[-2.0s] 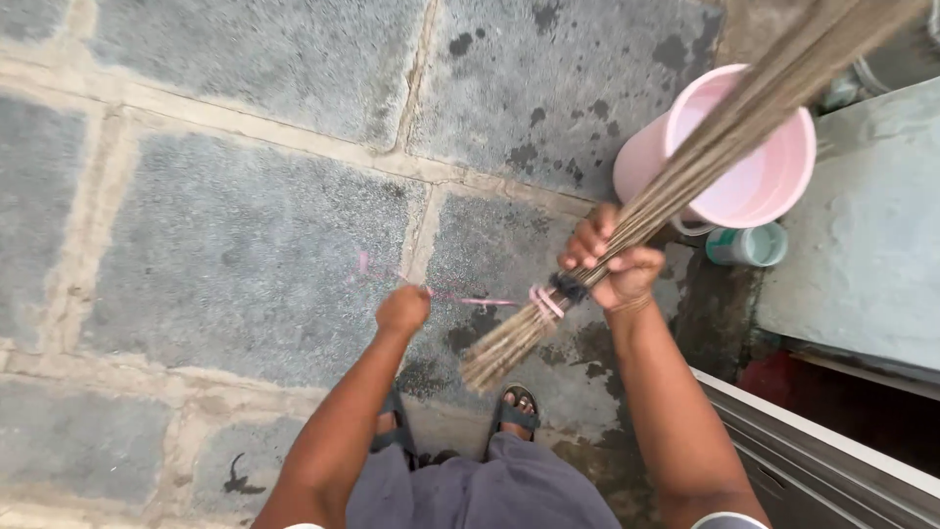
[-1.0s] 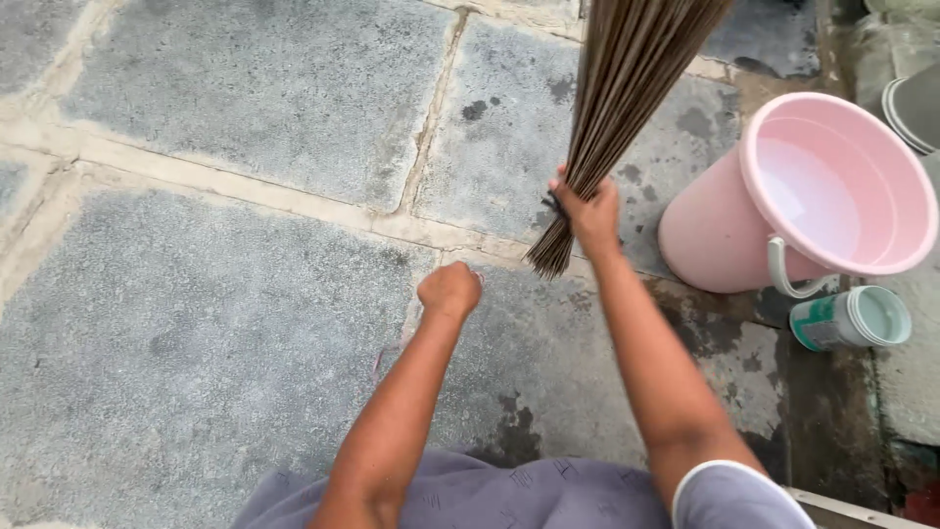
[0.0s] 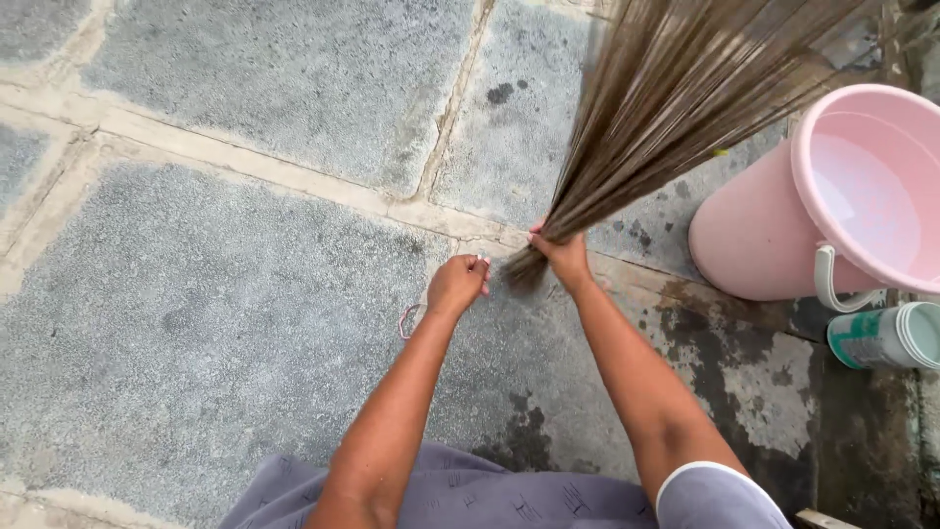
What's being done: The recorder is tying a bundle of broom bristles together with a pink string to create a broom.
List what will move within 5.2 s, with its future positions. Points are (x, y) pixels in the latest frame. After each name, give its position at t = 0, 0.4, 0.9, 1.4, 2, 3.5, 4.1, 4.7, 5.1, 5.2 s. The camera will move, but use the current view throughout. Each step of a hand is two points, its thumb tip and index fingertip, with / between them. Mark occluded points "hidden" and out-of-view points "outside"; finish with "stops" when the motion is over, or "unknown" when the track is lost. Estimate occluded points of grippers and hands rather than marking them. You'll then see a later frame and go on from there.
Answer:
bundle of brown broom sticks: (668, 96) (654, 99) (636, 123) (460, 169) (332, 230) hidden hidden hidden hidden hidden
pink string: (413, 313) (411, 314) (410, 328) (463, 296) (548, 359) hidden hidden hidden hidden hidden
left hand: (487, 259)/(485, 280) (489, 258)/(486, 276) (494, 260)/(492, 279) (530, 304)/(515, 283) (560, 391)/(551, 371) unknown
right hand: (533, 230)/(542, 221) (534, 233)/(543, 229) (535, 229)/(548, 231) (525, 303)/(530, 285) (626, 478)/(674, 285) unknown

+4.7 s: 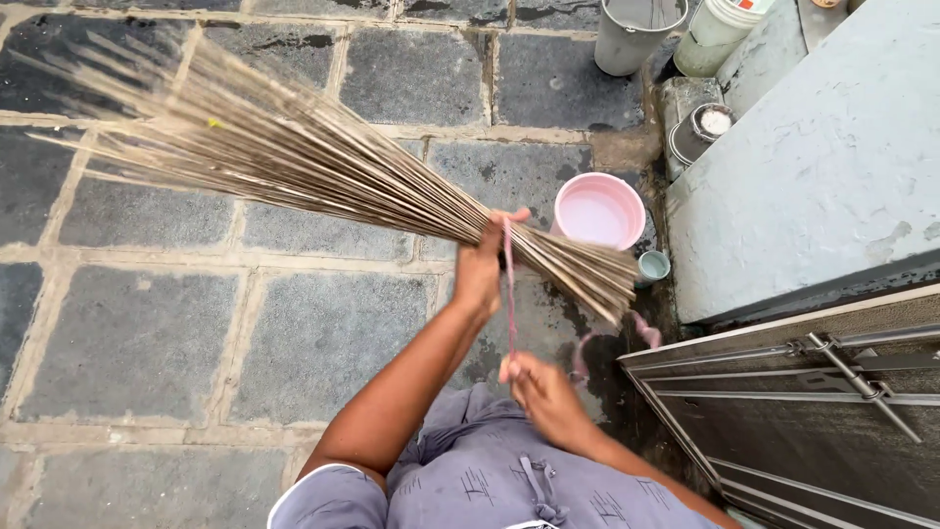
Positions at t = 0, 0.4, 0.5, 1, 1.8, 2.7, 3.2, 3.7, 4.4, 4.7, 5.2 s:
bundle of brown broom sticks: (360, 176) (475, 189) (477, 182) (398, 182) (453, 220) (427, 208) (433, 205) (467, 248) (466, 187) (455, 185) (480, 188)
pink string: (511, 301) (532, 289) (556, 280) (589, 291) (558, 304) (566, 326) (575, 329) (557, 305) (575, 338) (567, 342) (566, 340)
left hand: (496, 216)/(518, 224) (529, 256)/(550, 269) (534, 274)/(547, 278) (546, 268)/(547, 252) (544, 291)/(552, 299) (563, 306)/(565, 304) (567, 320)/(569, 313) (541, 277)/(559, 278) (575, 320)/(573, 317) (567, 323)/(568, 323) (569, 315)/(555, 328)
right hand: (517, 362)/(512, 377) (565, 297)/(565, 300) (598, 261)/(600, 275) (649, 302)/(630, 324) (605, 268)/(603, 281) (646, 259)/(637, 278) (647, 267)/(643, 286) (575, 335)/(574, 355) (630, 302)/(628, 317) (629, 301)/(626, 318) (576, 345)/(593, 347)

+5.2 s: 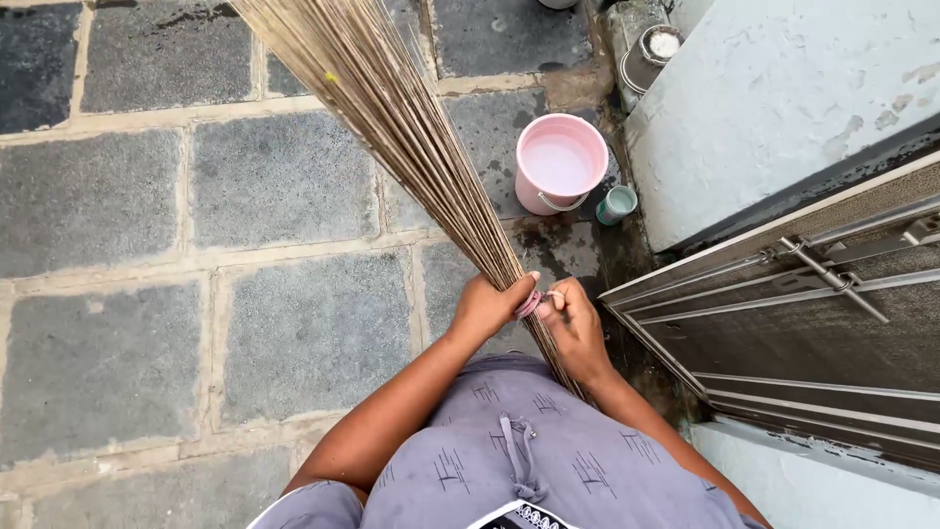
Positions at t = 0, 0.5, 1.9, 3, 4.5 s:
bundle of brown broom sticks: (419, 162) (420, 177) (388, 219) (322, 249) (277, 330)
pink string: (530, 303) (523, 299) (503, 304) (490, 305) (485, 352)
left hand: (530, 277)/(519, 292) (509, 308)/(488, 310) (507, 328)/(491, 335) (533, 252)/(518, 239) (486, 337)/(503, 329)
right hand: (539, 307)/(556, 306) (516, 316)/(547, 292) (509, 332)/(535, 297) (492, 322)/(504, 308) (488, 335)/(493, 346)

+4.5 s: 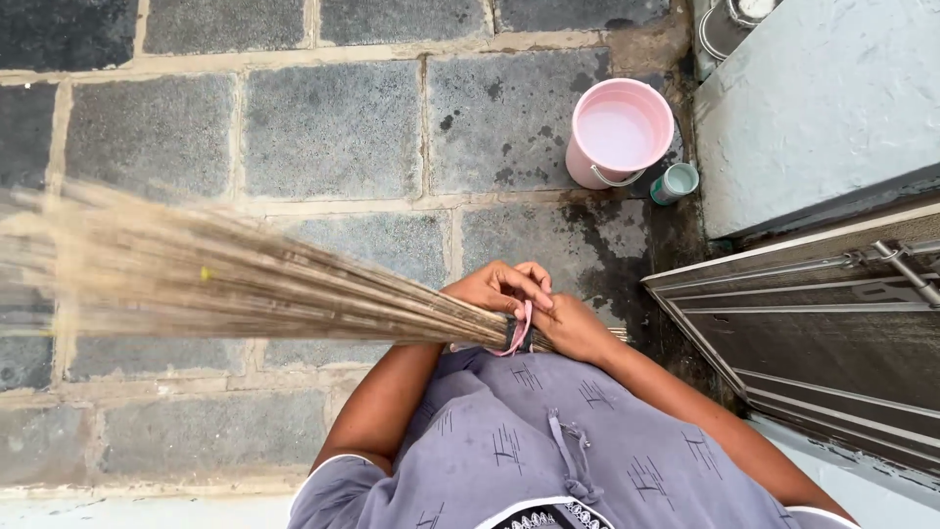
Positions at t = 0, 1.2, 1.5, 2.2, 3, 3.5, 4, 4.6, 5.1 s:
bundle of brown broom sticks: (316, 291) (331, 229) (337, 231) (429, 157) (420, 183) (385, 213) (468, 186) (469, 150) (485, 158)
pink string: (521, 328) (538, 317) (536, 320) (551, 290) (562, 285) (554, 286) (563, 277) (576, 276) (583, 273)
left hand: (525, 315)/(542, 307) (543, 304)/(563, 278) (544, 299)/(539, 298) (536, 293)/(555, 270) (551, 280)/(543, 290) (547, 276)/(549, 291) (543, 266)/(538, 287) (570, 288)/(539, 301) (562, 278)/(550, 300)
right hand: (525, 311)/(528, 321) (541, 303)/(529, 315) (540, 304)/(534, 324) (600, 263)/(580, 276) (615, 226)/(617, 249) (589, 214)/(597, 227) (592, 220)/(579, 239) (652, 225)/(640, 248) (645, 210)/(633, 235)

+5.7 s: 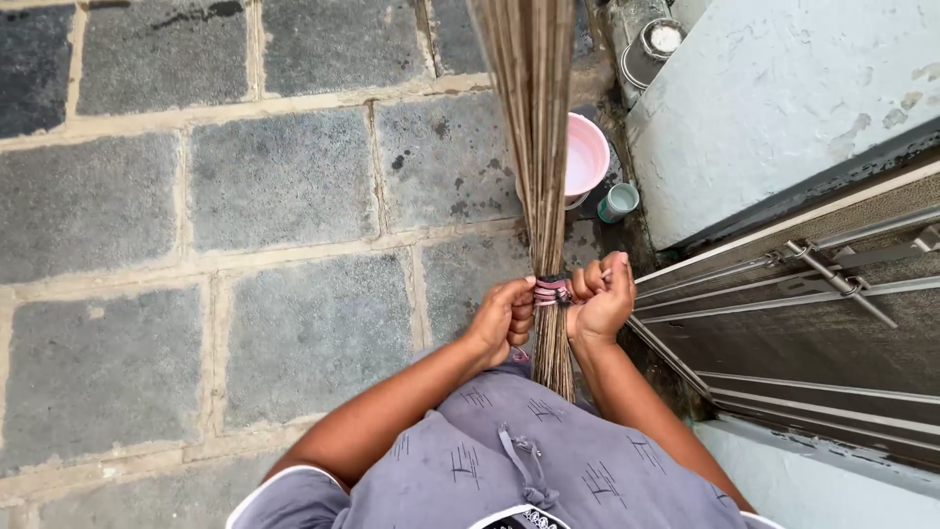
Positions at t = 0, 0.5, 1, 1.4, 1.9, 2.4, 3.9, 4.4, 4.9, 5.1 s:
bundle of brown broom sticks: (539, 154) (548, 159) (462, 144) (468, 119) (589, 149) (510, 143) (484, 229) (497, 314) (491, 330) (505, 318)
pink string: (548, 294) (554, 294) (545, 285) (539, 271) (542, 279) (519, 265) (521, 307) stops
left hand: (530, 277)/(511, 301) (537, 287)/(514, 303) (509, 280)/(498, 301) (565, 300)/(529, 272) (538, 304)/(522, 283) (527, 289)/(506, 278) (523, 286)/(528, 279) (502, 290)/(497, 254) (509, 327)/(505, 298) (493, 304)/(496, 295)
right hand: (627, 252)/(609, 279) (638, 251)/(617, 274) (645, 239)/(627, 265) (647, 235)/(624, 262) (624, 194)/(611, 220) (565, 247)/(558, 258) (535, 288)/(544, 274) (511, 316)/(502, 320) (515, 327)/(503, 325) (529, 296)/(529, 310)

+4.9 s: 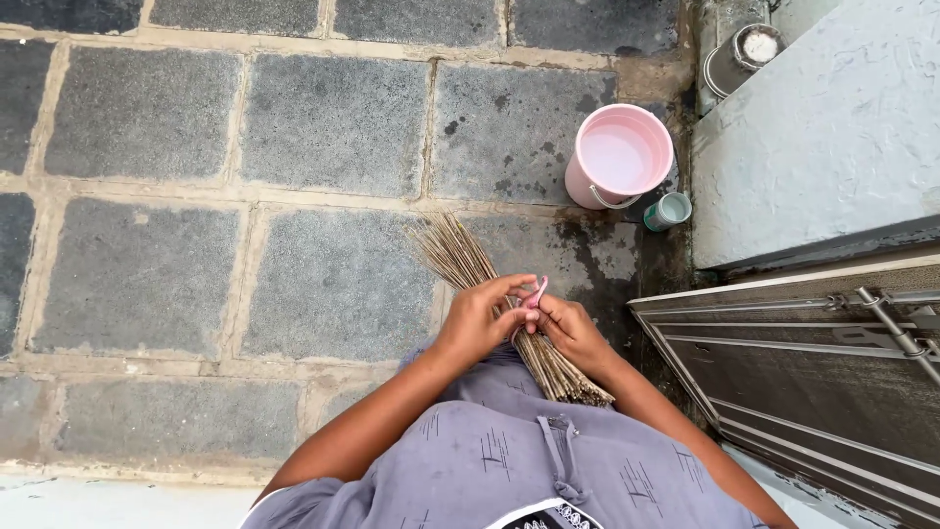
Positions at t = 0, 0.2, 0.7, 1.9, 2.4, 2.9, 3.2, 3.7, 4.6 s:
bundle of brown broom sticks: (510, 312) (525, 302) (539, 345) (539, 347) (536, 341) (527, 343) (522, 337) (520, 336) (571, 356)
pink string: (535, 297) (540, 295) (583, 323) (571, 335) (549, 344) (540, 349) (543, 362) (538, 339) (583, 366)
left hand: (529, 312)/(531, 282) (516, 286)/(521, 278) (575, 376)/(587, 343) (558, 338)/(554, 330) (552, 332)/(538, 337) (535, 335)/(532, 337) (529, 333)/(533, 342) (523, 345)/(518, 346) (538, 315)/(545, 302)
right hand: (534, 313)/(522, 309) (553, 285)/(550, 298) (598, 324)/(601, 331) (572, 332)/(561, 329) (563, 342)/(551, 312) (546, 349)/(544, 316) (544, 345)/(532, 333) (566, 322)/(560, 345) (632, 371)/(622, 395)

